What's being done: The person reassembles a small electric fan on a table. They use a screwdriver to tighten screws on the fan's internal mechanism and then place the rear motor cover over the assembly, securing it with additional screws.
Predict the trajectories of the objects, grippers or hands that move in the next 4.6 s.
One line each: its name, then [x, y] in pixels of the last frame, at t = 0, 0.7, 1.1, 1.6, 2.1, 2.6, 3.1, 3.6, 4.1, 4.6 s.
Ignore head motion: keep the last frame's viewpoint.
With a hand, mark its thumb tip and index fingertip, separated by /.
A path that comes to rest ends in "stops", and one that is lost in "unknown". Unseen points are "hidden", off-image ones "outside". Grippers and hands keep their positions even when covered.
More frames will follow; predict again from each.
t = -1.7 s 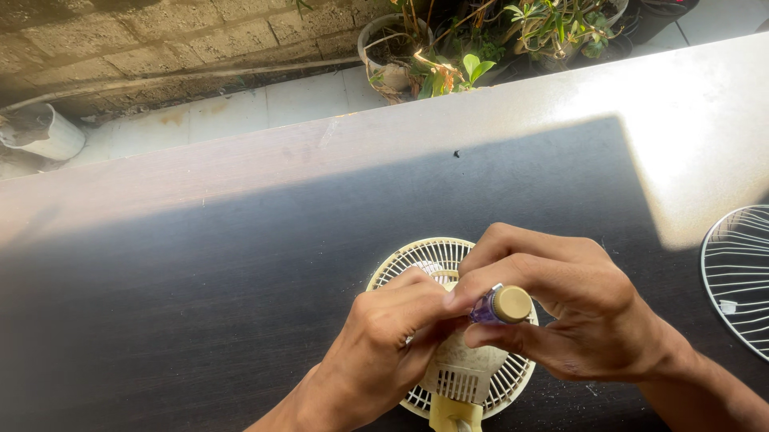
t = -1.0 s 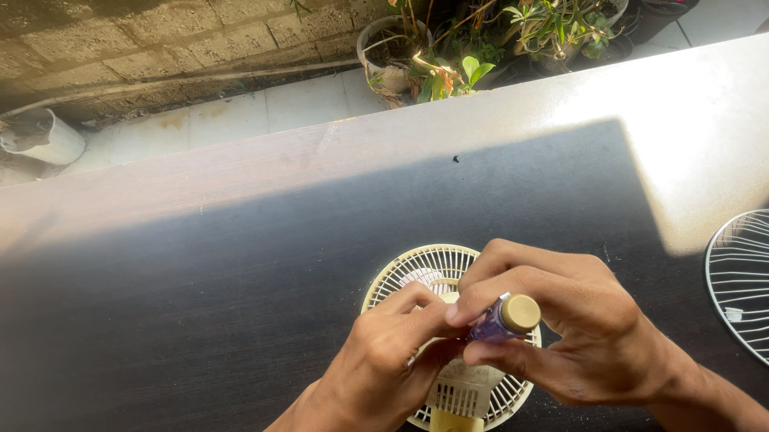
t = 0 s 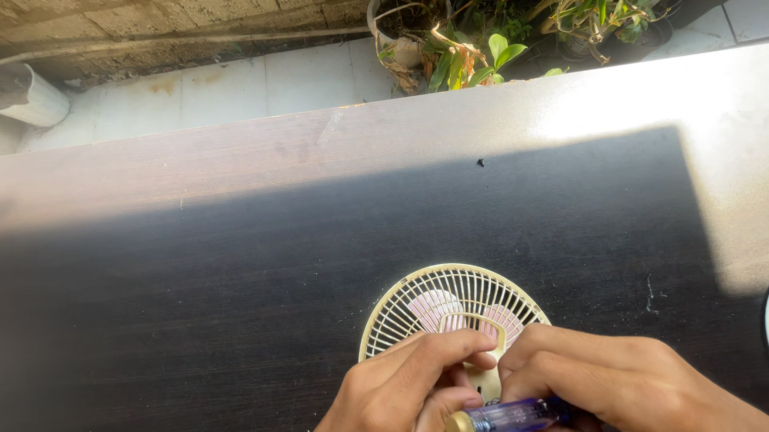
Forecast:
purple screwdriver with gold cap: [507, 418] [498, 412] [519, 417] [534, 411] [531, 417] [558, 422] [583, 416] [642, 384] [597, 369] outside
cream vented rear motor cover: [475, 398] [475, 398] [475, 398] [475, 398] [483, 404] [489, 405] [491, 407] [386, 363] [384, 365] [380, 366]
small silver screw: hidden hidden hidden hidden hidden hidden hidden [573, 379] [538, 373] hidden
left hand: [474, 381]/[480, 341] [484, 391]/[484, 337] [473, 382]/[477, 305] [483, 396]/[486, 329] [489, 394]/[491, 350] [495, 401]/[493, 357] [505, 407]/[491, 352] outside/[373, 258] outside/[377, 289] outside/[389, 310]
right hand: [533, 429]/[511, 397] [519, 430]/[510, 404] [524, 426]/[505, 410] [545, 427]/[516, 394] [542, 428]/[530, 401] outside/[544, 405] [573, 428]/[552, 380] [598, 387]/[593, 344] [566, 394]/[554, 338] outside

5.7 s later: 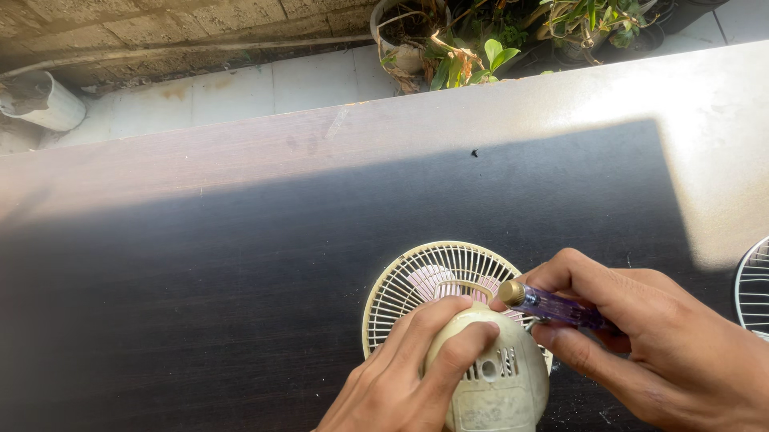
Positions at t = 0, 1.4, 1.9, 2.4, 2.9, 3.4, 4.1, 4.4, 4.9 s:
purple screwdriver with gold cap: [559, 307] [588, 384] [573, 356] [554, 361] [536, 370] [524, 350] [511, 337] [515, 331] [519, 335]
cream vented rear motor cover: [490, 382] [449, 365] [456, 357] [457, 352] [461, 356] [460, 346] [464, 337] stops
left hand: [498, 404]/[486, 323] outside/[439, 299] outside/[449, 294] outside/[452, 284] outside/[463, 291] [447, 425]/[469, 280] [455, 423]/[469, 270] [443, 411]/[472, 268] [458, 423]/[467, 263]
right hand: [535, 335]/[512, 303] [586, 392]/[539, 358] [567, 376]/[552, 353] [555, 382]/[535, 354] [548, 399]/[525, 366] [520, 377]/[513, 354] [513, 369]/[503, 336] [516, 365]/[507, 334] [524, 371]/[518, 338]

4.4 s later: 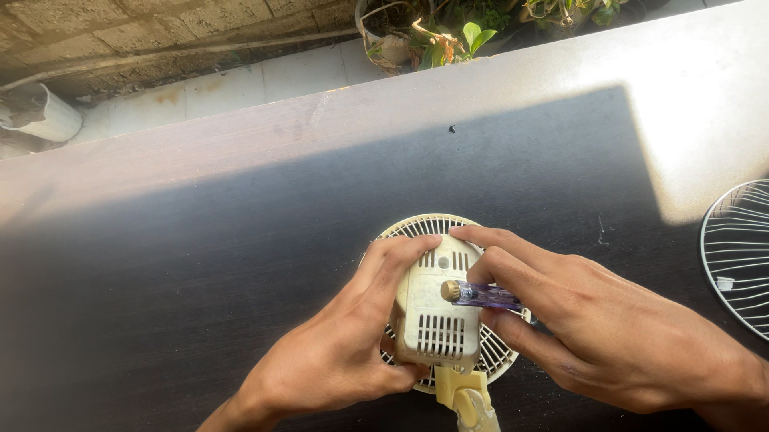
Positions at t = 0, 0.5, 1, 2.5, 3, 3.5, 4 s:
purple screwdriver with gold cap: [487, 295] [489, 298] [480, 297] [439, 288] stops
cream vented rear motor cover: [437, 300] [439, 299] [442, 299] [445, 271] [448, 284] stops
left hand: [417, 371]/[438, 236] [432, 382]/[435, 233] [428, 374]/[445, 240] [449, 328]/[382, 265] [441, 329]/[389, 289] [436, 322]/[399, 306] [450, 337]/[414, 333]
right hand: [486, 326]/[480, 299] [493, 330]/[489, 302] [493, 329]/[481, 288] [448, 303]/[446, 271] stops

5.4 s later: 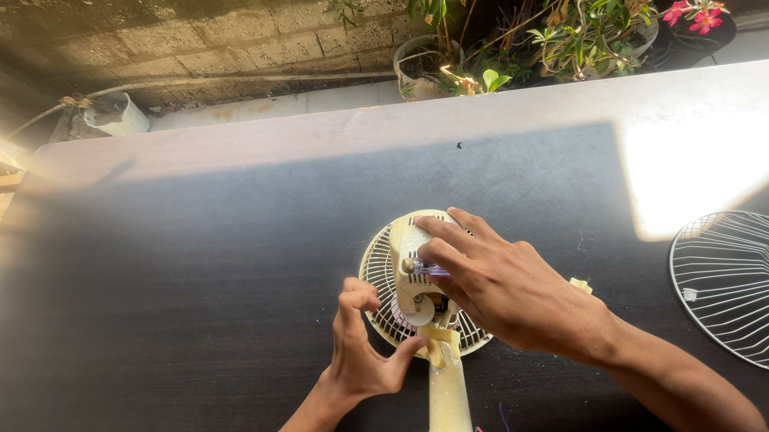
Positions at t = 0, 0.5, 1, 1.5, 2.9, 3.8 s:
purple screwdriver with gold cap: [429, 268] [429, 267] [444, 287] [437, 318] [465, 288] [478, 248]
cream vented rear motor cover: [423, 258] [416, 259] [421, 262] [425, 271] [426, 277] [433, 277]
left hand: [427, 332]/[377, 307] [407, 317]/[385, 278] [417, 331]/[394, 283] [418, 329]/[390, 263] [420, 349]/[412, 298] [433, 355]/[424, 322]
right hand: [434, 278]/[423, 254] [433, 284]/[420, 251] [445, 299]/[433, 274] [456, 325]/[419, 296] [460, 307]/[450, 285] [453, 265]/[443, 250]

